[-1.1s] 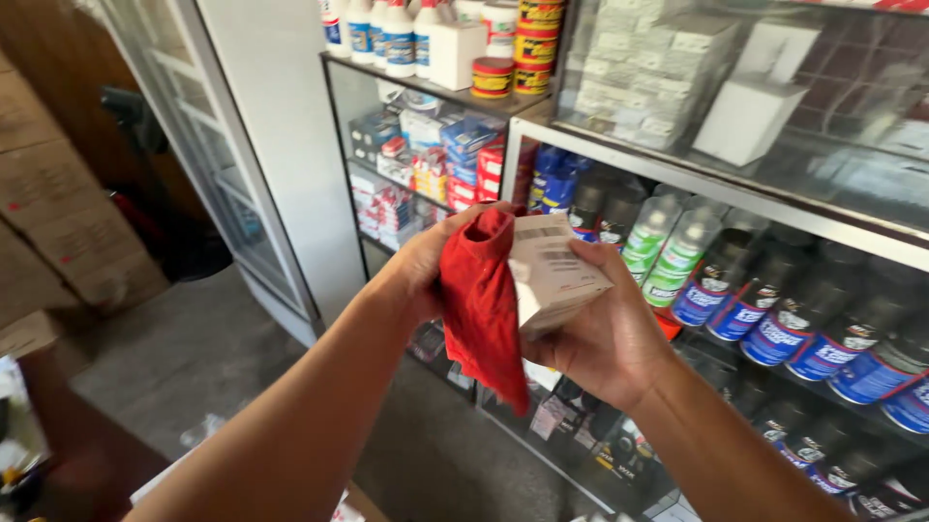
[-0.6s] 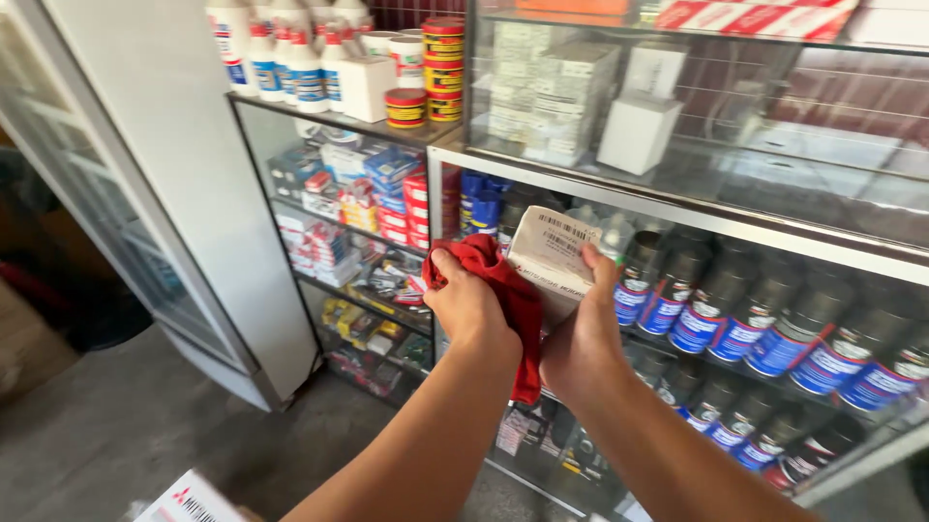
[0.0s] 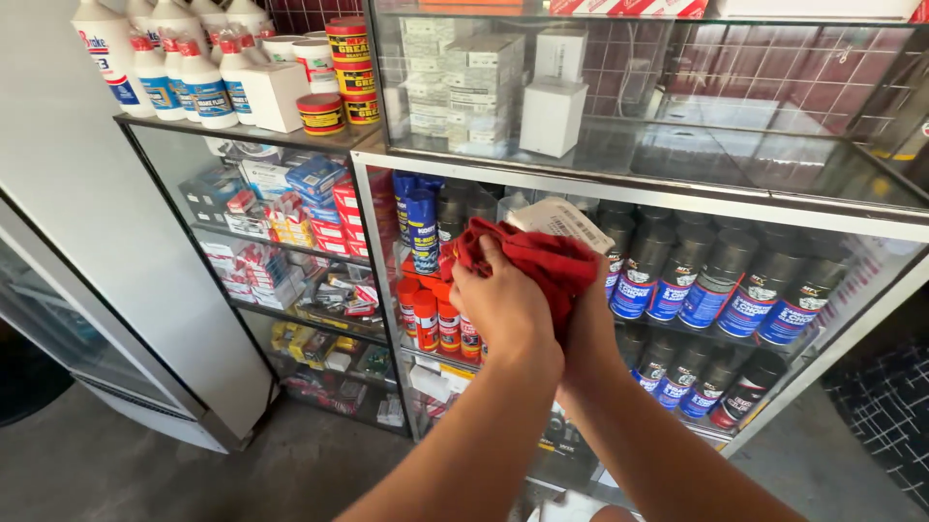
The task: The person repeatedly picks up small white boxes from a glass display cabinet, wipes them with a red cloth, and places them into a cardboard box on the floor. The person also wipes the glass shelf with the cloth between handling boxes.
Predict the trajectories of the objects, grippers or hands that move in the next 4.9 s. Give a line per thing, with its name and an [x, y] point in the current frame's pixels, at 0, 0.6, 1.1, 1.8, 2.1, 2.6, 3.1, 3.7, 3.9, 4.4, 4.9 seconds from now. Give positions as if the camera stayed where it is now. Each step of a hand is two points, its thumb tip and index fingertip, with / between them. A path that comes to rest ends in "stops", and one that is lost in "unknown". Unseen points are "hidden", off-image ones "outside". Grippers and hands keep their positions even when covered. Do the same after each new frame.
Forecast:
red cloth: [544, 268] [551, 283] [590, 278] [668, 220] [650, 209] [636, 199] [627, 194] [622, 197] stops
small white Mitsubishi box: [563, 229] [697, 235] [755, 191] [779, 117] [709, 128] [689, 107] [644, 104] [704, 50] stops
left hand: [479, 232]/[470, 245] [528, 202]/[557, 213] [590, 200]/[607, 215] [669, 146]/[678, 168] [647, 145]/[634, 180] [629, 142]/[625, 172] [617, 141]/[614, 175] [610, 143]/[606, 177] [609, 142]/[607, 176] [600, 150]/[596, 180] [604, 148]/[597, 179]
right hand: [593, 256]/[537, 249] [667, 197]/[606, 195] [728, 176]/[671, 178] [758, 109]/[737, 119] [670, 127]/[660, 143] [628, 158]/[637, 139] [606, 139]/[621, 132] [565, 153]/[559, 136] [549, 157]/[548, 132] [548, 148]/[543, 143] [566, 121]/[562, 109]

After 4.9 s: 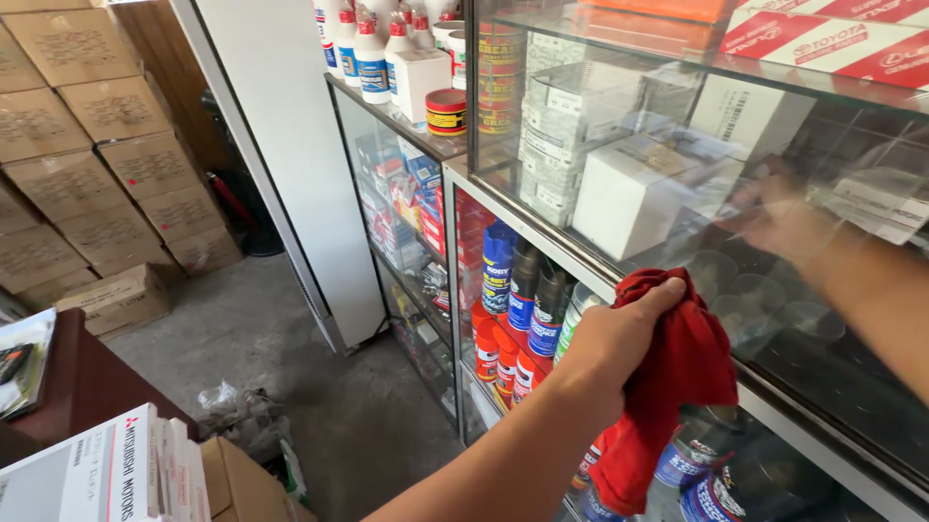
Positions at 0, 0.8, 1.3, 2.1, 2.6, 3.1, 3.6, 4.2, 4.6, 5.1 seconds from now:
red cloth: [672, 370] [670, 373] [635, 359] [85, 485] outside outside outside outside outside outside
small white Mitsubishi box: [878, 210] [836, 221] [850, 223] hidden hidden hidden hidden hidden hidden hidden
left hand: [678, 281]/[668, 319] [675, 278]/[671, 320] [604, 260]/[637, 289] [19, 441]/[85, 425] outside outside outside outside outside outside
right hand: [749, 184]/[754, 162] [815, 238]/[876, 216] [887, 304]/outside [60, 474]/[66, 445] outside outside outside outside outside outside/[42, 338]

